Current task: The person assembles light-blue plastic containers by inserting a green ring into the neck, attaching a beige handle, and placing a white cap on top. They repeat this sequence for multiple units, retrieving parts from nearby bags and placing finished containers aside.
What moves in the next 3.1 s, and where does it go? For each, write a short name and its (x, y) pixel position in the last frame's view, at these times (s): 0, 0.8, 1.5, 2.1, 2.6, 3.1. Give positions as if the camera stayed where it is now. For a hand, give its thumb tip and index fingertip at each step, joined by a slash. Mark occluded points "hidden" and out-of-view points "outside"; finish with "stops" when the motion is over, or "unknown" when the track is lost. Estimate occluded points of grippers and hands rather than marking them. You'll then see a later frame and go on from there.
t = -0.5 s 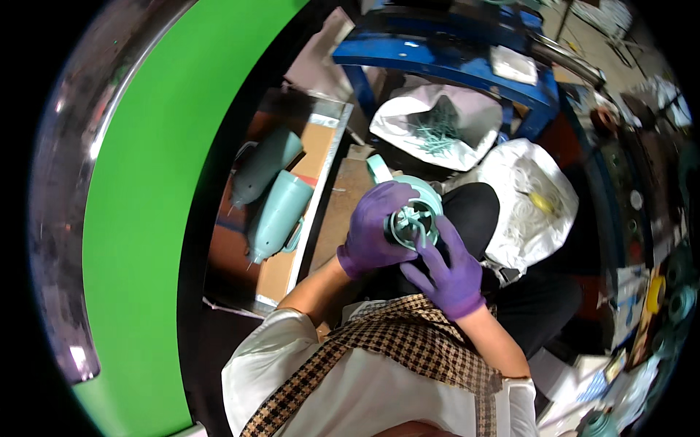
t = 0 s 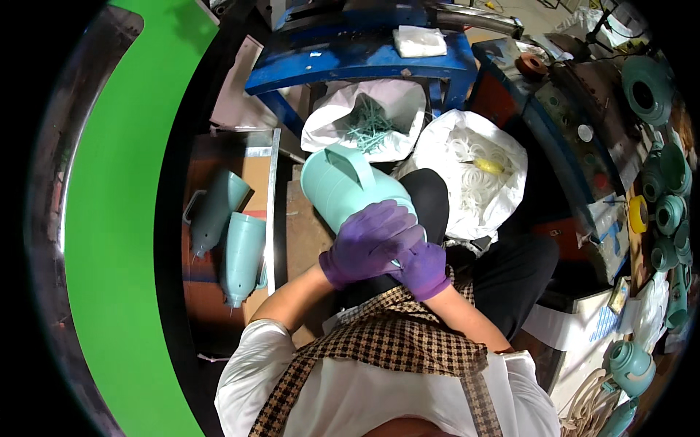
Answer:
light-blue plastic container with handle: (354, 193) (327, 173) (354, 205) (345, 199) (401, 190) (429, 200)
left hand: (407, 250)/(419, 228) (338, 211)/(265, 163) (378, 237)/(369, 192) (396, 241)/(406, 191) (413, 250)/(424, 223) (391, 296)/(415, 306)
right hand: (381, 263)/(388, 240) (485, 191)/(488, 184) (422, 248)/(423, 237) (394, 237)/(387, 228) (450, 282)/(456, 267) (585, 333)/(587, 334)

